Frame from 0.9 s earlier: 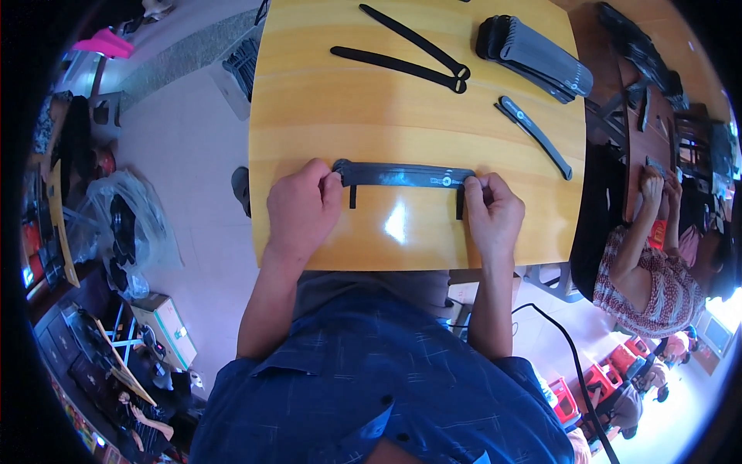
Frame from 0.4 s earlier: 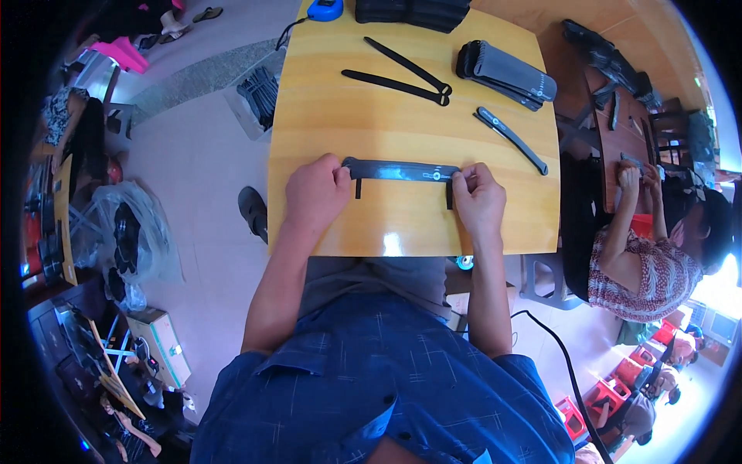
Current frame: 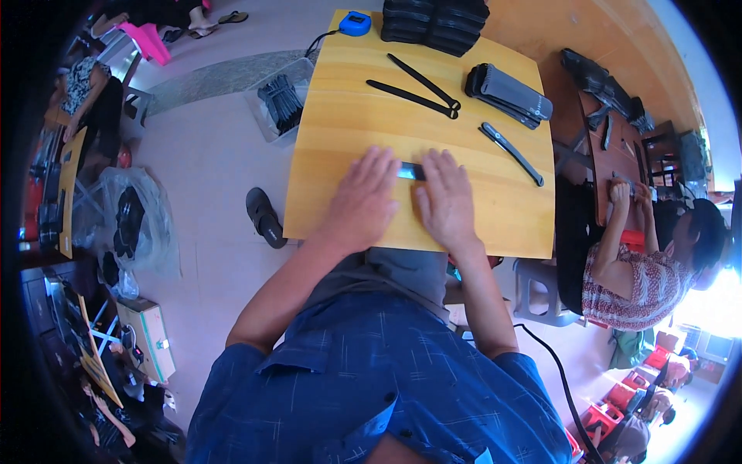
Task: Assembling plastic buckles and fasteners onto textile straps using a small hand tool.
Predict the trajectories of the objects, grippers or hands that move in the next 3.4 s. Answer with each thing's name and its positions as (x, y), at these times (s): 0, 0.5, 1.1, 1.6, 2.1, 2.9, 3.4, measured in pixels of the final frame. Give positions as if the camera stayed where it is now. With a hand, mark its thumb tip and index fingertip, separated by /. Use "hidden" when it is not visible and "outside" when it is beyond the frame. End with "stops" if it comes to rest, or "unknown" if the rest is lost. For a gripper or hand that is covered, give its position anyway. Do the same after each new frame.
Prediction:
black strap with buckle: (413, 97) (413, 97) (413, 97) (414, 96) (415, 109) (353, 138) (348, 143)
black strap with buckle: (425, 81) (425, 81) (425, 81) (425, 80) (416, 82) (413, 93) (354, 114)
left hand: (389, 195)/(387, 157) (398, 219)/(382, 167) (391, 217)/(374, 166) (388, 201)/(374, 153) (396, 114)/(394, 97) (314, 151)/(314, 143) (302, 150)/(300, 145)
right hand: (423, 189)/(430, 157) (403, 211)/(419, 167) (425, 212)/(449, 173) (456, 118)/(451, 103) (454, 117)/(443, 106) (396, 123)/(397, 119) (379, 92)/(377, 83)

